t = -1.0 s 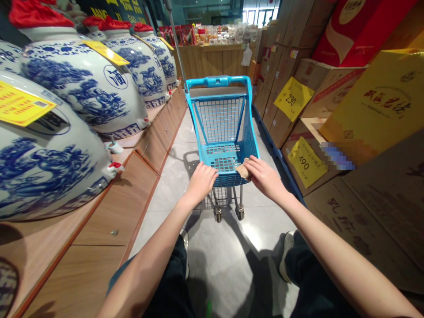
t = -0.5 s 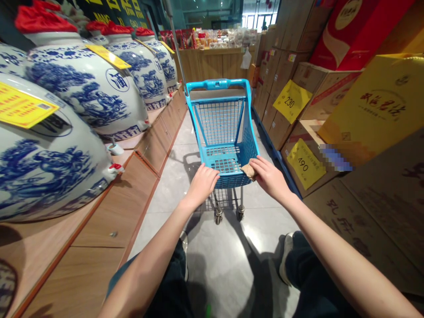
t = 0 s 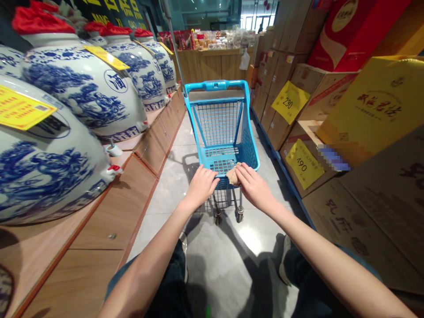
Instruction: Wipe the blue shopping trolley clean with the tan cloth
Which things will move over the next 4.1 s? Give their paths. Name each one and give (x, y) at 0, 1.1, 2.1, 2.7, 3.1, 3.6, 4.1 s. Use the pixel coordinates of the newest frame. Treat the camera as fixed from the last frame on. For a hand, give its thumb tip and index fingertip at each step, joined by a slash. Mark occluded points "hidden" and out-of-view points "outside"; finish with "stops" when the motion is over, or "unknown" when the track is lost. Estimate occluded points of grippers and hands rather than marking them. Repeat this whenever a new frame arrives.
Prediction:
blue shopping trolley: (223, 145) (222, 145) (221, 146) (222, 145) (221, 147) (221, 149) (224, 163)
tan cloth: (233, 176) (234, 177) (222, 178) (242, 176) (221, 179) (216, 182) (222, 190)
left hand: (219, 179)/(219, 177) (233, 184)/(234, 170) (218, 183)/(221, 175) (239, 182)/(240, 174) (217, 184)/(220, 175) (209, 183)/(213, 177) (215, 191)/(219, 185)
right hand: (248, 179)/(237, 167) (238, 186)/(237, 162) (245, 183)/(240, 171) (246, 184)/(240, 173) (247, 182)/(241, 175) (244, 180)/(242, 178) (257, 188)/(256, 183)

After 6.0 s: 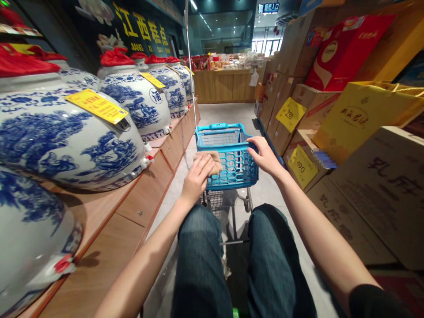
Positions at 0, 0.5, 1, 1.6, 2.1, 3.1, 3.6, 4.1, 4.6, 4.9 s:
tan cloth: (211, 163) (224, 167) (222, 170) (204, 154) (205, 156) (216, 180) (214, 183) (214, 183) (214, 192) (203, 163)
left hand: (206, 174)/(217, 162) (219, 176)/(227, 166) (213, 177)/(225, 170) (201, 169)/(212, 160) (201, 172)/(214, 162) (207, 190)/(221, 185) (208, 195)/(222, 189) (211, 195)/(224, 191) (211, 201)/(222, 199) (194, 176)/(207, 164)

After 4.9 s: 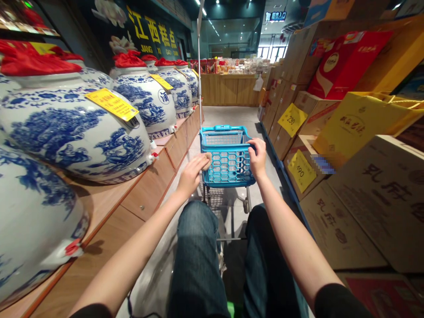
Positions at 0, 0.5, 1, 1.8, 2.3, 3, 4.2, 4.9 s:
tan cloth: (206, 161) (200, 154) (205, 173) (206, 160) (213, 154) (223, 161) (227, 179) (219, 168)
left hand: (196, 173)/(210, 162) (193, 166)/(205, 154) (195, 178)/(208, 169) (201, 172)/(210, 160) (207, 170)/(221, 159) (216, 174)/(231, 167) (222, 188)/(233, 185) (219, 179)/(226, 174)

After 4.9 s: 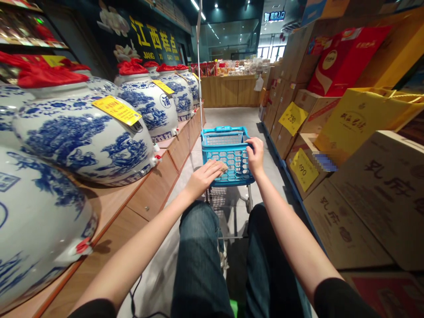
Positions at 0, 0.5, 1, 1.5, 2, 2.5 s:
tan cloth: (219, 168) (213, 174) (224, 174) (210, 176) (232, 148) (238, 151)
left hand: (219, 178)/(226, 173) (213, 185)/(220, 181) (223, 185)/(229, 183) (206, 187)/(213, 184) (226, 157)/(240, 151) (231, 157)/(243, 145)
right hand: (247, 147)/(245, 145) (247, 148)/(245, 145) (247, 148)/(245, 145) (246, 148)/(244, 146) (239, 152)/(240, 141) (237, 155)/(235, 147)

